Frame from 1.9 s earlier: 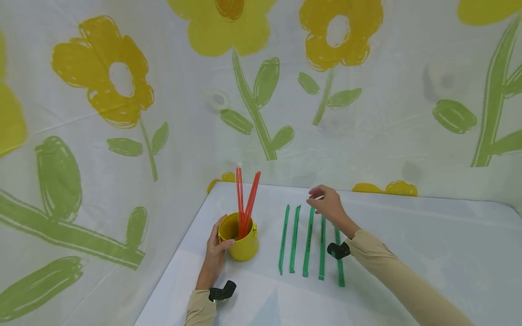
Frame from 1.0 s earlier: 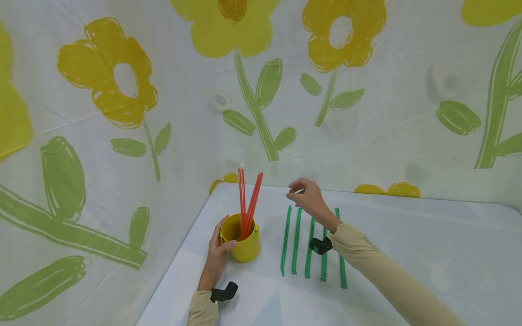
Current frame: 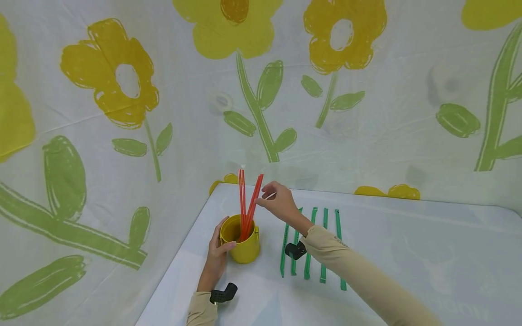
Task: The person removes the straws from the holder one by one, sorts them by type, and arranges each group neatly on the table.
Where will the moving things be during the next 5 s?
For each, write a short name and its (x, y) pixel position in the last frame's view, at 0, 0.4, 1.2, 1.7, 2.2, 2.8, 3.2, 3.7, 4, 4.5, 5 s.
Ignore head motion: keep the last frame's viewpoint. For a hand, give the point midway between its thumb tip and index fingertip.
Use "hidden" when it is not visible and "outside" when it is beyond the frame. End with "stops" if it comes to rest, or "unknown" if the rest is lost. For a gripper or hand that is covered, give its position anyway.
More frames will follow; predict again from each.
red straw: (254, 205) (251, 205) (253, 203) (260, 193) (270, 188) (284, 187) (295, 190) (305, 196) (311, 204) (321, 212) (330, 219)
right hand: (257, 196) (251, 201) (253, 198) (260, 187) (273, 177) (291, 170) (300, 171) (310, 177) (314, 182) (323, 189) (332, 195)

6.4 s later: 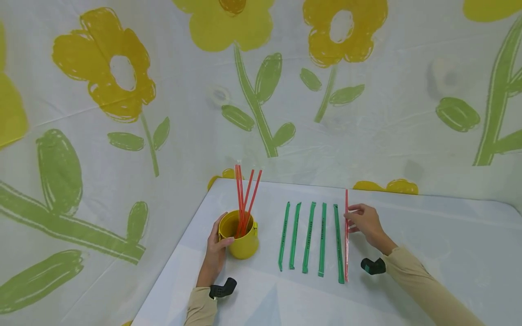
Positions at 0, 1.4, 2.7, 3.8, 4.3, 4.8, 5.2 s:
right hand: (347, 212) (349, 222) (315, 199) (276, 191) (262, 192) (254, 195) (252, 200)

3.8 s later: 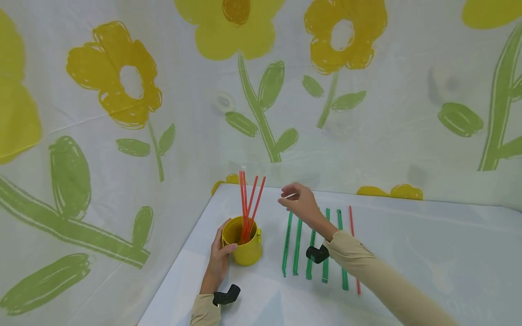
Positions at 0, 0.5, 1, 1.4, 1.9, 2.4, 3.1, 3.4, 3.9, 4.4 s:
red straw: (256, 206) (256, 206) (256, 207) (256, 208) (259, 206) (262, 202) (272, 193) (278, 192) (291, 193) (305, 198)
right hand: (279, 196) (265, 196) (257, 200) (255, 205) (257, 202) (261, 194) (275, 182) (283, 179) (295, 179) (309, 181)

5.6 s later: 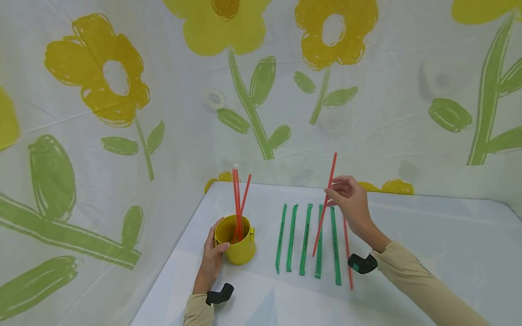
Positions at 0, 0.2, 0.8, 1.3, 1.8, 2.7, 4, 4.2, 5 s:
red straw: (325, 205) (327, 205) (328, 209) (333, 213) (341, 223) (354, 245) (357, 249) (351, 246) (351, 246)
right hand: (328, 185) (332, 187) (340, 191) (349, 195) (356, 204) (359, 224) (362, 225) (361, 221) (334, 206)

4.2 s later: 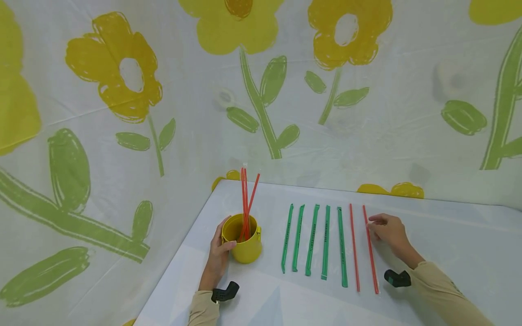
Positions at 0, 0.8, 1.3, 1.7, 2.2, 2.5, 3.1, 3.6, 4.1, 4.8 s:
right hand: (369, 224) (342, 207) (319, 201) (302, 199) (286, 198) (278, 197) (260, 193) (251, 196) (247, 195) (258, 181)

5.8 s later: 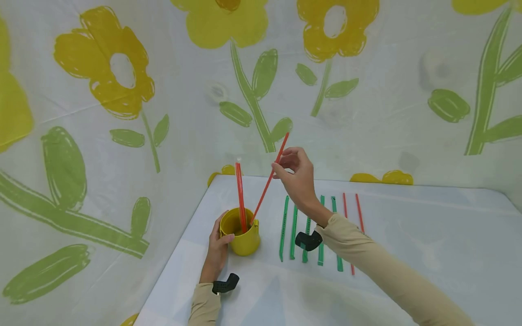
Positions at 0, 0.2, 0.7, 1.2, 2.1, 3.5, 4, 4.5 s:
red straw: (270, 178) (280, 176) (302, 181) (315, 187) (341, 198) (364, 221) (370, 228) (375, 235)
right hand: (276, 160) (286, 158) (309, 160) (319, 166) (346, 173) (360, 191) (365, 200) (370, 212)

